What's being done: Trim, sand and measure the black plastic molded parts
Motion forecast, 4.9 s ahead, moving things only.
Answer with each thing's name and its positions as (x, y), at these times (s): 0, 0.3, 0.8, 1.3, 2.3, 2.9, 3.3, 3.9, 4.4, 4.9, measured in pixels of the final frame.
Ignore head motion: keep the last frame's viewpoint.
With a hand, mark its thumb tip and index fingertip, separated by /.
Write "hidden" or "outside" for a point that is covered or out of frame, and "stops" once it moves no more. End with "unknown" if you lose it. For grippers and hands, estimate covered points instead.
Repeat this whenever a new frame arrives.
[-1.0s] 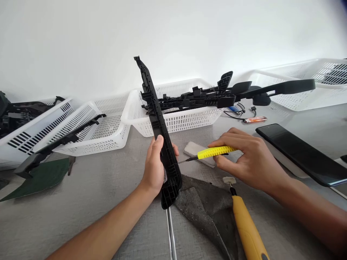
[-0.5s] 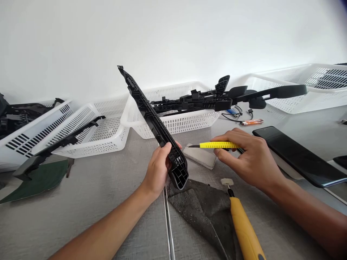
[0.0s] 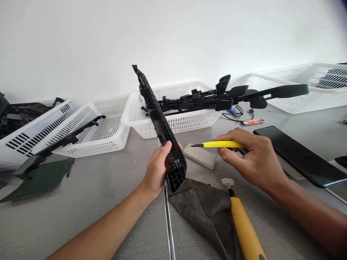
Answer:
yellow utility knife: (221, 144) (220, 146) (216, 147) (215, 148) (214, 150) (214, 153) (219, 145) (220, 148) (218, 150) (221, 153)
right hand: (220, 147)/(213, 147) (221, 149)/(214, 150) (217, 150)/(211, 152) (214, 151)/(214, 155) (215, 152)/(210, 156) (216, 154)/(210, 159) (220, 148)/(214, 149) (221, 152)/(214, 152) (221, 154)/(213, 154) (224, 156)/(216, 156)

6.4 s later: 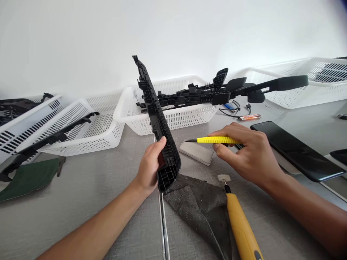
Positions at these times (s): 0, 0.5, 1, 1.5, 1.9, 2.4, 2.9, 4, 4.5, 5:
long black plastic molded part: (159, 124) (154, 123) (153, 123) (155, 123) (156, 123) (157, 123) (156, 123) (154, 123) stops
yellow utility knife: (216, 140) (216, 144) (221, 147) (216, 149) (216, 150) (214, 149) (215, 154) stops
right hand: (218, 144)/(210, 143) (221, 149)/(211, 149) (221, 150)/(214, 152) (217, 150)/(211, 152) (219, 152)/(212, 151) (216, 152)/(210, 152) (217, 156)/(212, 156) (220, 156)/(214, 155) (222, 155)/(216, 155) (222, 155)/(214, 153)

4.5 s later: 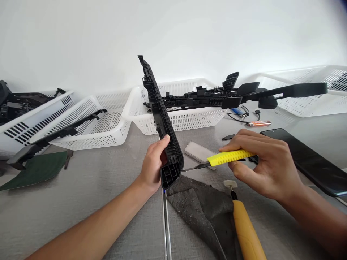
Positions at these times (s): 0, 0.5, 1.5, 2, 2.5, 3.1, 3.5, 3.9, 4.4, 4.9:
long black plastic molded part: (162, 122) (161, 121) (162, 123) (161, 123) (165, 123) (163, 124) (163, 123) (162, 124) (159, 125) (144, 122)
yellow utility knife: (227, 157) (224, 157) (223, 163) (223, 167) (222, 163) (220, 165) (219, 167) (217, 162) (211, 146) (211, 139)
left hand: (174, 134)/(172, 153) (173, 134)/(171, 152) (177, 134)/(168, 156) (176, 132)/(166, 156) (178, 135)/(171, 158) (176, 131)/(171, 155) (178, 133)/(171, 156) (174, 132)/(166, 156) (169, 135)/(165, 154) (157, 131)/(163, 144)
right hand: (230, 159)/(224, 158) (230, 159)/(222, 156) (228, 164)/(219, 161) (227, 166)/(219, 165) (226, 162)/(216, 163) (225, 167)/(216, 165) (222, 166)/(213, 165) (225, 163)/(216, 164) (215, 150)/(208, 152) (211, 141)/(205, 142)

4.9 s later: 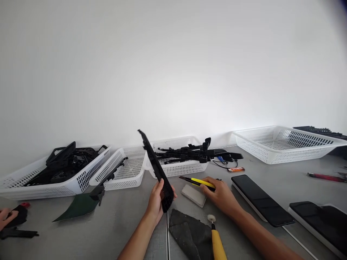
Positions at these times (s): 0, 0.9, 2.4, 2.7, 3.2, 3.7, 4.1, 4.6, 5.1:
long black plastic molded part: (159, 171) (164, 170) (166, 187) (165, 186) stops
yellow utility knife: (202, 183) (203, 182) (205, 191) stops
white sanding block: (194, 195) (194, 195) (174, 210) (177, 217) (180, 218) (179, 226) (177, 228) (179, 228) (176, 215)
left hand: (165, 177)/(169, 185) (171, 180)/(176, 181) (167, 179)/(172, 187) stops
right hand: (201, 184)/(199, 185) (210, 192)/(197, 177) (174, 221)/(171, 204) (172, 234)/(165, 212) (175, 232)/(171, 214) (173, 241)/(169, 222) (170, 220)/(170, 219) (170, 217)/(173, 217) (172, 210)/(170, 206)

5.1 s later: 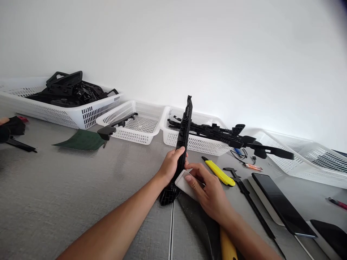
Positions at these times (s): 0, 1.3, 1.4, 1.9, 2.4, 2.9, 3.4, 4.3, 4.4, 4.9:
white sanding block: (189, 184) (186, 193) (185, 196) (184, 200) (190, 196) (191, 190) (192, 191) (192, 189) (192, 189) (193, 181)
right hand: (185, 178)/(182, 174) (182, 196)/(179, 188) (181, 198)/(177, 189) (183, 205)/(176, 195) (188, 200)/(182, 190) (188, 194)/(184, 186) (188, 192)/(185, 184) (187, 186)/(186, 181) (186, 187)/(185, 182) (188, 180)/(186, 174)

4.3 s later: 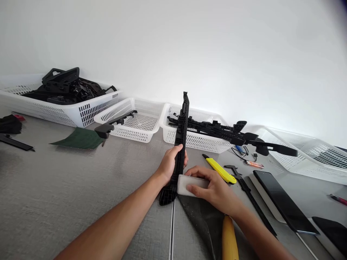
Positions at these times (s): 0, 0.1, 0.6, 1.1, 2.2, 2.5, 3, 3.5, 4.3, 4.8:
long black plastic molded part: (180, 148) (180, 148) (180, 148) (182, 149) (190, 155) (192, 157) (192, 157) (190, 158) (188, 166) (185, 174)
white sanding block: (192, 186) (192, 187) (194, 179) (191, 180) (196, 175) (198, 174) (198, 174) (199, 176) (205, 168) (204, 172)
right hand: (187, 183)/(186, 178) (186, 184)/(185, 179) (188, 177)/(186, 172) (185, 178)/(184, 174) (192, 171)/(194, 167) (192, 171)/(194, 168) (193, 171)/(194, 168) (194, 171)/(195, 168) (202, 163)/(203, 161) (200, 166)/(201, 164)

